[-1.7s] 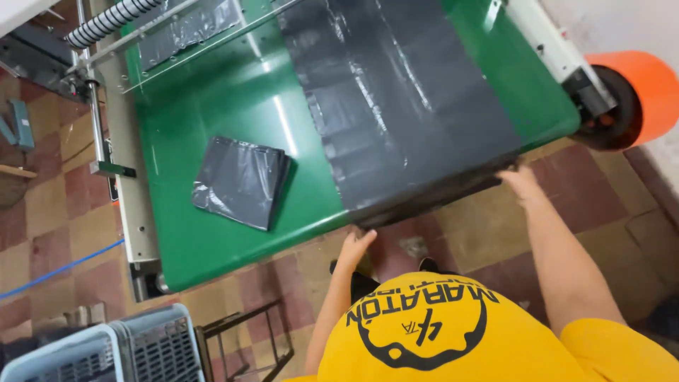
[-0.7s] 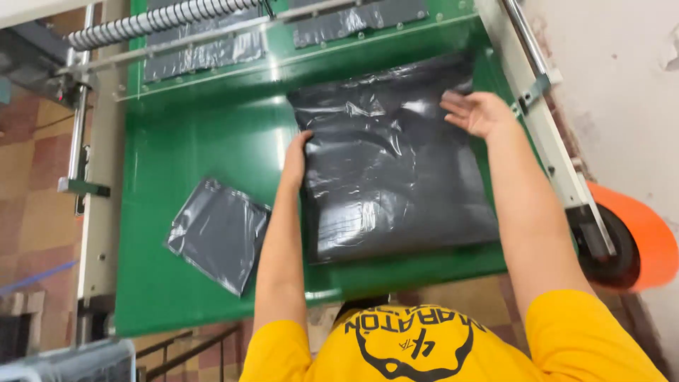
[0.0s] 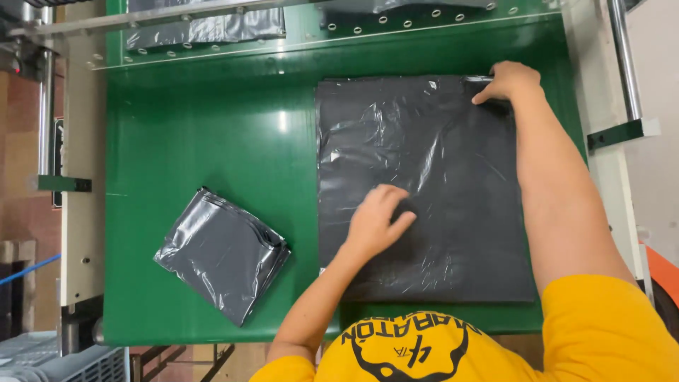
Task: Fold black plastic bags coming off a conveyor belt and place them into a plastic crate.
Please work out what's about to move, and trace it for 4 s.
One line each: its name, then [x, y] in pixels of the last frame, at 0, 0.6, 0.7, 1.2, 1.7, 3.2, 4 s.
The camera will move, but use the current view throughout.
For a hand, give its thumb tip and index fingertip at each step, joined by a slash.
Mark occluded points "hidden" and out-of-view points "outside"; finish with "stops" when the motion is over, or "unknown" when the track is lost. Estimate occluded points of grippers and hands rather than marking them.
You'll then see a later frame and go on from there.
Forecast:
folded black plastic bag bundle: [223, 255] [223, 255] [223, 255] [223, 255] [223, 255] [242, 314] [245, 295]
black plastic bag bundle: [424, 189] [403, 238] [400, 243] [399, 241] [438, 252] [250, 298] [258, 282]
left hand: [372, 197]/[369, 180] [271, 191]/[323, 185] [269, 198]/[314, 192] [341, 298]/[333, 294] [382, 220]/[376, 223] [219, 267]/[207, 253] [112, 245]/[88, 232]
right hand: [474, 73]/[489, 28] [504, 275]/[488, 269] [491, 281]/[479, 280] [370, 314]/[368, 284] [470, 287]/[464, 290] [269, 288]/[289, 243] [271, 292]/[283, 276]

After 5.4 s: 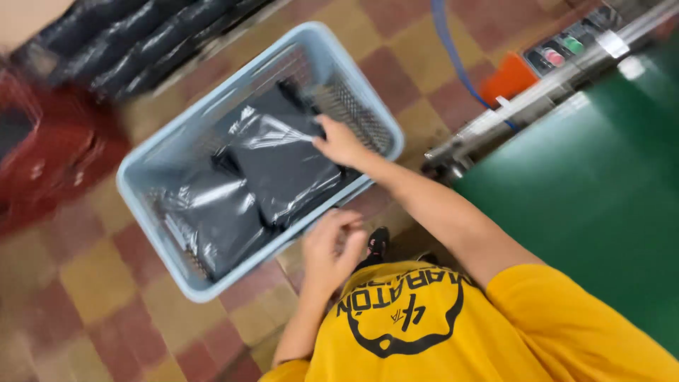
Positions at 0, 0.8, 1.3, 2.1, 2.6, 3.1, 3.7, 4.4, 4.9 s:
black plastic bag bundle: [281, 152] hidden hidden hidden hidden hidden hidden hidden [388, 268]
left hand: [363, 226]/[360, 218] [555, 98]/[553, 71] [559, 93]/[553, 74] [559, 87]/[548, 69] [560, 86]/[550, 67] [561, 85]/[551, 67] [562, 96]/[553, 63] [519, 279]/[534, 250] [501, 280]/[530, 252]
right hand: [314, 140]/[317, 124] [588, 318]/[584, 309] [614, 304]/[609, 295] [620, 316]/[616, 308] [618, 316]/[616, 307] [618, 315]/[615, 306] [613, 324]/[610, 315] [583, 329]/[624, 335] [624, 377]/outside

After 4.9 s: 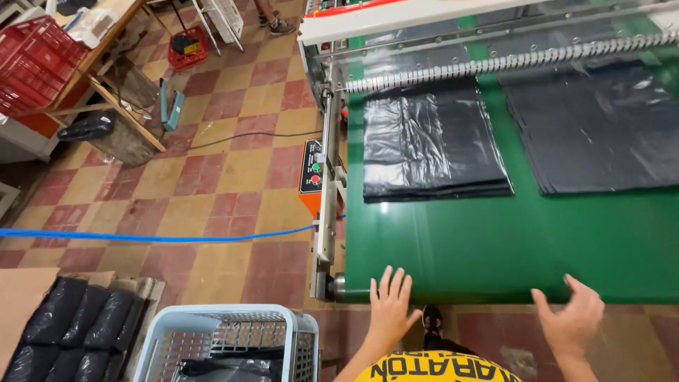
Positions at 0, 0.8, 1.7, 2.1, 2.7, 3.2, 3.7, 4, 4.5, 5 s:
black plastic bag bundle: [430, 122] [471, 218] [464, 192] [464, 200] [484, 233] [440, 207] [439, 208] [436, 208] [467, 229] [474, 228]
left hand: [422, 312]/[409, 277] [369, 259]/[363, 246] [367, 208]/[346, 187] [444, 336]/[450, 307] [418, 342]/[423, 328] [362, 151]/[355, 156] [381, 177]/[369, 161] [435, 198]/[433, 194] [365, 192]/[394, 198] [441, 250]/[446, 222]
right hand: [537, 291]/[570, 279] [573, 356]/[555, 325] [571, 333]/[554, 313] [573, 322]/[558, 311] outside [489, 122]/[482, 113] [465, 145]/[471, 122] [462, 144]/[466, 133] [535, 261]/[531, 250] [521, 292]/[514, 279]

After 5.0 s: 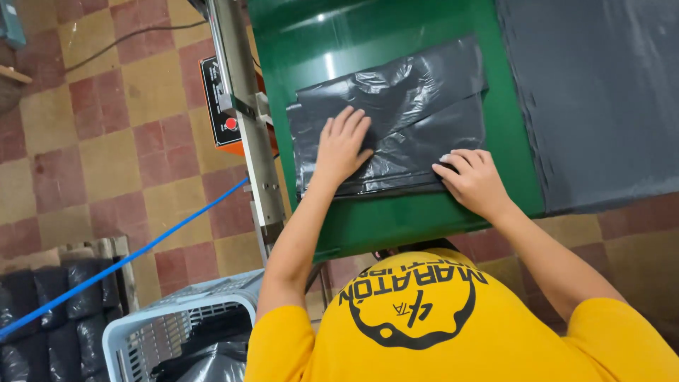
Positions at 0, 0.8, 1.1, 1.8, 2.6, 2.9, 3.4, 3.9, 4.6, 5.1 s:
black plastic bag bundle: [393, 125] [387, 143] [393, 182] [394, 145] [370, 136] stops
black plastic bag bundle: [599, 101] [599, 101] [599, 101] [599, 101] outside [612, 86] [507, 60] [548, 22] [541, 38] [517, 75]
left hand: [366, 152]/[364, 122] [339, 201]/[329, 191] [374, 212]/[368, 219] [415, 181]/[409, 141] [547, 234]/[553, 226] [492, 128]/[504, 122] [430, 22]/[415, 19] [454, 126]/[425, 120] [441, 168]/[423, 150] [526, 104]/[517, 87]
right hand: [445, 179]/[437, 169] [390, 209]/[386, 172] [386, 238]/[380, 227] [552, 206]/[513, 206] outside outside outside [626, 114]/[636, 138] [638, 126]/[644, 107] outside

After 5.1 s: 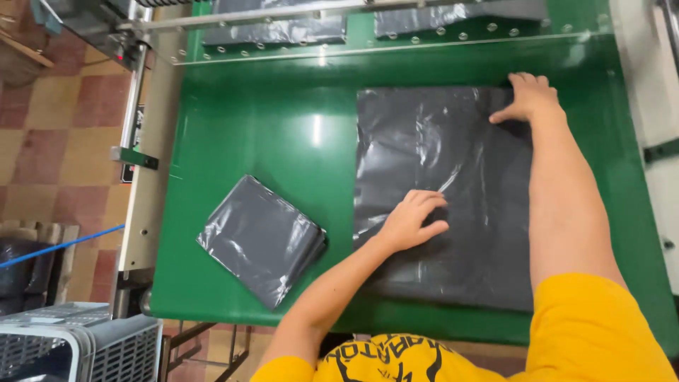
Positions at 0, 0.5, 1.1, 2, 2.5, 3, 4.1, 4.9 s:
black plastic bag bundle: [261, 240] [261, 240] [261, 240] [261, 240] [261, 240] [259, 311] [225, 326] outside
black plastic bag bundle: [446, 194] [449, 206] [450, 244] [508, 302] [327, 306] [253, 304] [224, 320] outside
left hand: [444, 226]/[443, 206] [356, 157]/[407, 165] [388, 279]/[381, 246] [485, 241]/[470, 214] [296, 278]/[278, 271] [261, 252]/[244, 242] [128, 265]/[146, 256] outside
right hand: [492, 120]/[512, 73] [522, 137]/[528, 135] [482, 298]/[490, 283] [513, 333]/[511, 331] [381, 289]/[387, 276] [304, 305]/[319, 287] [277, 317]/[288, 303] outside

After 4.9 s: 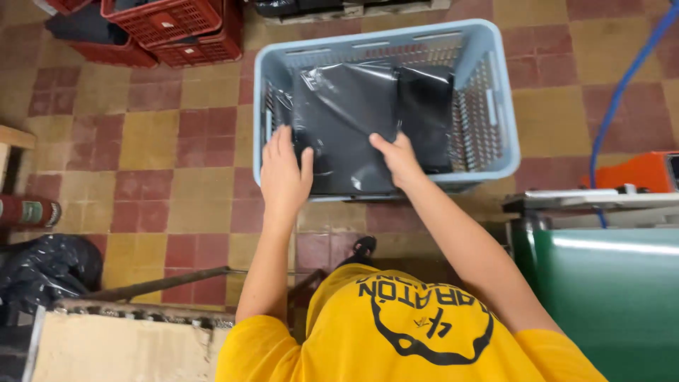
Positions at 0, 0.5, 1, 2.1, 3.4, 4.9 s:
black plastic bag bundle: [345, 128] [339, 114] [405, 153] hidden hidden hidden
black plastic bag bundle: [644, 358] [644, 358] [644, 358] outside outside outside
left hand: [313, 152]/[294, 128] [343, 110]/[335, 77] [461, 215]/[472, 207] outside outside outside
right hand: [372, 136]/[376, 129] [347, 151]/[361, 136] outside outside outside outside

